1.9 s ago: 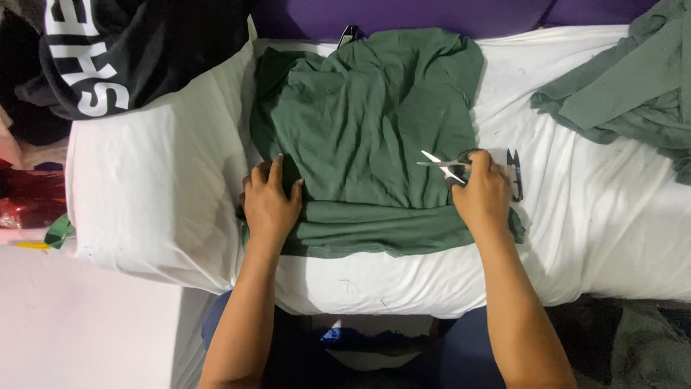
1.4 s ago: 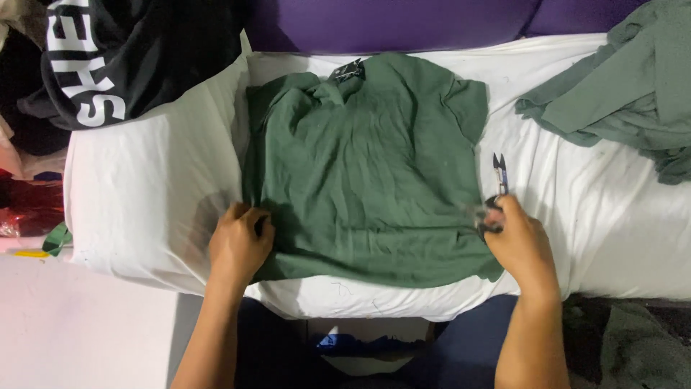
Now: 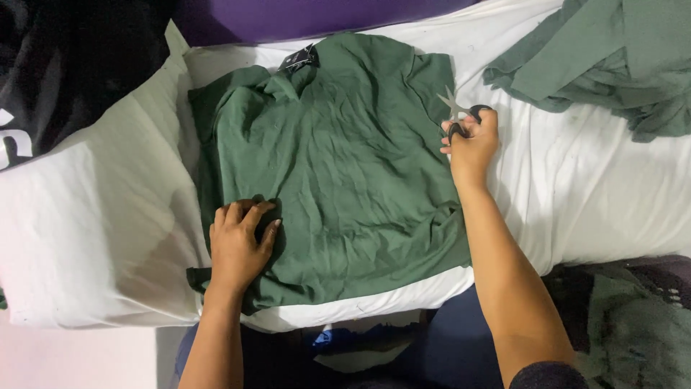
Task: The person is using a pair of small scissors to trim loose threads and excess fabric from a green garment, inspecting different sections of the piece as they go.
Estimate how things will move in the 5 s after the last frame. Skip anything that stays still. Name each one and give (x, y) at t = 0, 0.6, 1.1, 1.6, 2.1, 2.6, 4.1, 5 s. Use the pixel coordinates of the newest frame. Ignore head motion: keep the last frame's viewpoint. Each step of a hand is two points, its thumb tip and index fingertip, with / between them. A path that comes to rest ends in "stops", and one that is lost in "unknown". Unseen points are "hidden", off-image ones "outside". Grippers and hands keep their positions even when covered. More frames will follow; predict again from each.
small black-handled scissors: (459, 113) (493, 115) (476, 113) (482, 113) (359, 319) (336, 232) (435, 162) (418, 223)
left hand: (276, 224)/(272, 208) (277, 222)/(272, 206) (276, 224)/(271, 209) (275, 221)/(271, 207) (278, 224)/(266, 195) (273, 205)/(274, 192) (327, 300)/(320, 307) (276, 287)/(266, 284)
right hand: (447, 124)/(468, 119) (467, 120)/(488, 122) (466, 127)/(483, 121) (468, 125)/(486, 122) (370, 325)/(358, 300) (329, 251)/(323, 213) (429, 174)/(444, 154) (429, 240)/(434, 215)

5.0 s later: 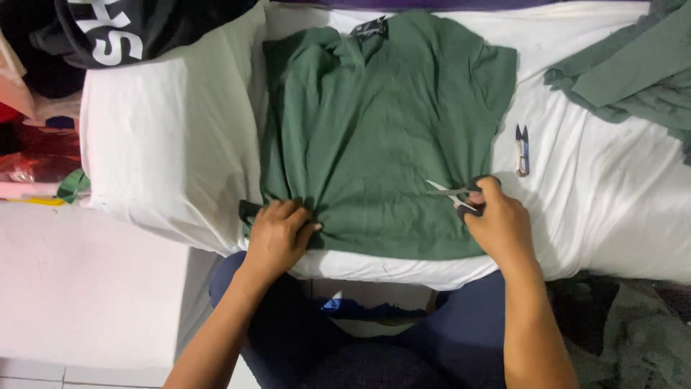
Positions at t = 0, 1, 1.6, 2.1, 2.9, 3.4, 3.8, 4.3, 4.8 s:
green polo shirt with black tag: (383, 138) (403, 50) (392, 152) (388, 154) (389, 159) (387, 158) (393, 156) (393, 160) (397, 164)
small black-handled scissors: (458, 196) hidden (544, 182) (454, 168) (446, 162) (442, 160) (447, 156) (419, 173) (479, 151)
right hand: (466, 212)/(475, 190) outside (523, 191)/(544, 177) (440, 176)/(464, 155) (419, 173)/(439, 146) (422, 173)/(438, 151) (426, 167)/(441, 155) (426, 186)/(429, 162) (479, 168)/(503, 156)

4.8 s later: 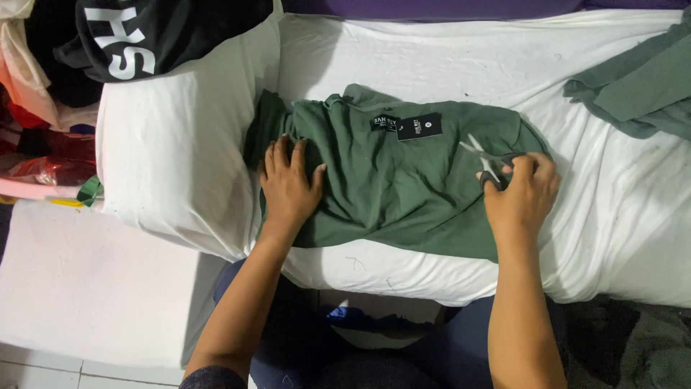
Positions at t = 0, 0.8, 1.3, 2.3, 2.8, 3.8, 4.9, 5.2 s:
green polo shirt with black tag: (402, 176) (408, 175) (409, 175) (417, 175) (423, 186) (422, 194) (417, 196) (414, 196)
small black-handled scissors: (488, 163) (542, 157) (551, 169) (467, 205) (496, 230) (470, 188) (400, 185) (426, 213)
left hand: (324, 169)/(305, 144) (312, 180)/(327, 158) (334, 174)/(337, 153) (400, 213)/(389, 178) (411, 249)/(418, 232) (367, 186)/(363, 159) (312, 170)/(319, 169) (310, 168)/(317, 171)
right hand: (488, 181)/(512, 169) (543, 176)/(564, 159) (549, 185)/(573, 168) (460, 215)/(477, 198) (505, 239)/(507, 236) (440, 197)/(465, 174) (388, 197)/(409, 181) (400, 213)/(421, 206)

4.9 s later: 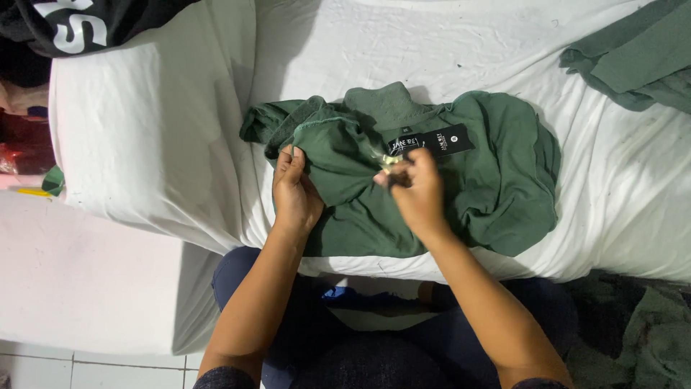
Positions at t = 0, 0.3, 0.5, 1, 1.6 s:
small black-handled scissors: (391, 164) (417, 193) (400, 199) (420, 180) (454, 172)
left hand: (296, 150)/(304, 149) (294, 148)/(302, 151) (296, 150)/(303, 152) (378, 214)/(371, 208) (345, 188)/(345, 182)
right hand: (379, 177)/(400, 160) (390, 195)/(413, 186) (373, 214)/(394, 196) (393, 184)/(417, 174) (442, 185)/(461, 170)

